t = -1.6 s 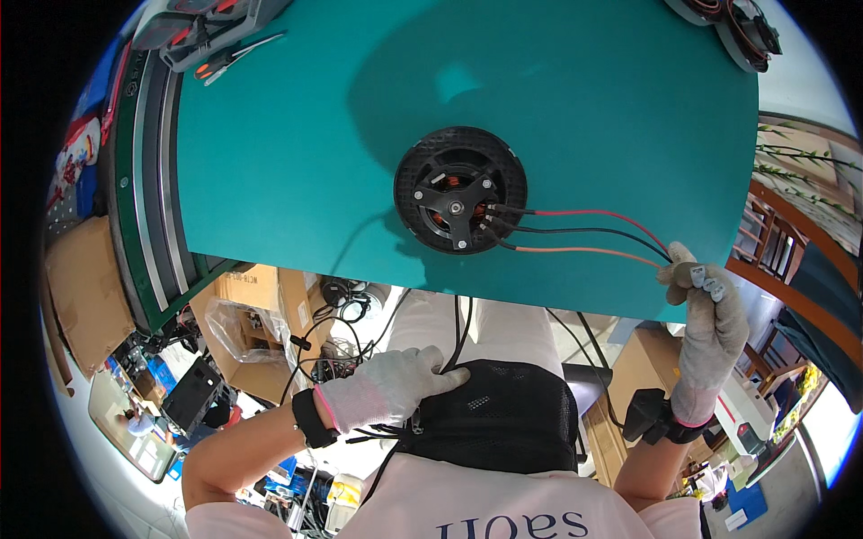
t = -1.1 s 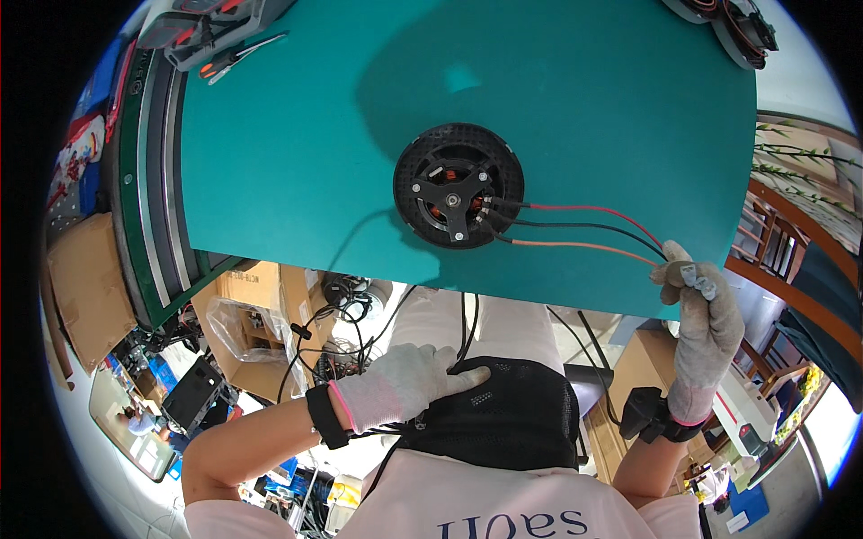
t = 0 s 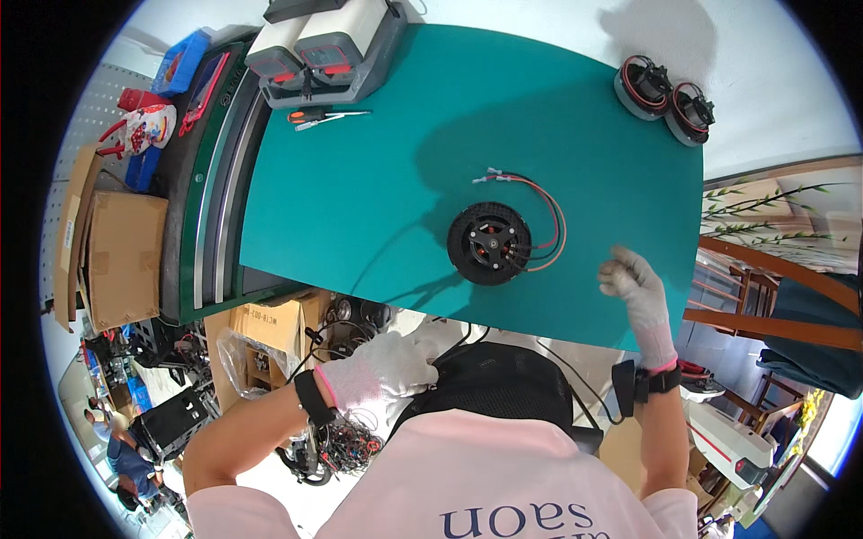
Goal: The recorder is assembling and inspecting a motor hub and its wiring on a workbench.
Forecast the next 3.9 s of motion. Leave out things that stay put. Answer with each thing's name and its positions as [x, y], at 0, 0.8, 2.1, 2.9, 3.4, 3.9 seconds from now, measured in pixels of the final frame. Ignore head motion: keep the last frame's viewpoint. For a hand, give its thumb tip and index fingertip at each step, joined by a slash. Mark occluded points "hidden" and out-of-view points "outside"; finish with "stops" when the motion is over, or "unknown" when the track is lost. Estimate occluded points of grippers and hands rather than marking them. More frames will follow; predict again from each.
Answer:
left hand: [421, 391]/[424, 383] [431, 367]/[423, 347] [437, 359]/[446, 328] [428, 387]/[424, 381] [446, 390]/[443, 359] [530, 370]/[551, 372]
right hand: [617, 265]/[617, 249] [483, 395]/[489, 368] [478, 403]/[454, 366] [495, 403]/[462, 383] [539, 405]/[542, 348] [538, 403]/[548, 397]

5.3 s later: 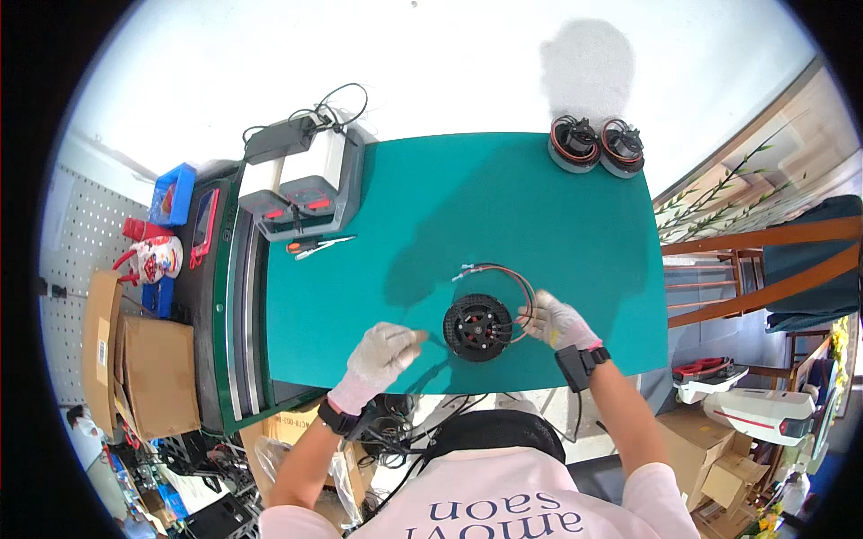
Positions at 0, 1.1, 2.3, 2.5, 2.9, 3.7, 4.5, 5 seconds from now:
red, black and orange motor wire bundle: [529, 292] [595, 302] [580, 335] [577, 337] [597, 324] [606, 334] [608, 340] [594, 333]
left hand: [422, 354]/[421, 339] [576, 314]/[577, 309] [578, 304]/[577, 276] [581, 292]/[573, 265] [591, 325]/[590, 284] [594, 339]/[599, 307] [598, 343]/[609, 319] [590, 335]/[592, 313]
right hand: [539, 293]/[527, 303] [605, 276]/[612, 255] [591, 290]/[587, 266] [581, 299]/[578, 276] [581, 321]/[587, 296] [589, 332]/[602, 312] [586, 334]/[602, 325] [583, 322]/[590, 302]

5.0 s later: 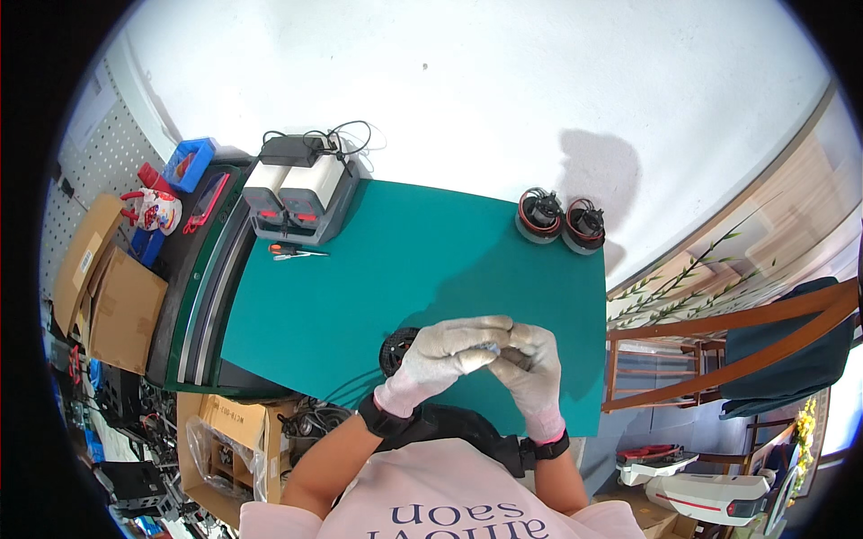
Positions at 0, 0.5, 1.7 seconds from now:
red, black and orange motor wire bundle: [488, 350] [499, 350] [493, 379]
left hand: [495, 362]/[501, 345] [453, 348]/[457, 333] [430, 358]/[435, 351]
right hand: [495, 355]/[504, 339] [555, 309]/[547, 302] [529, 386]/[539, 374]

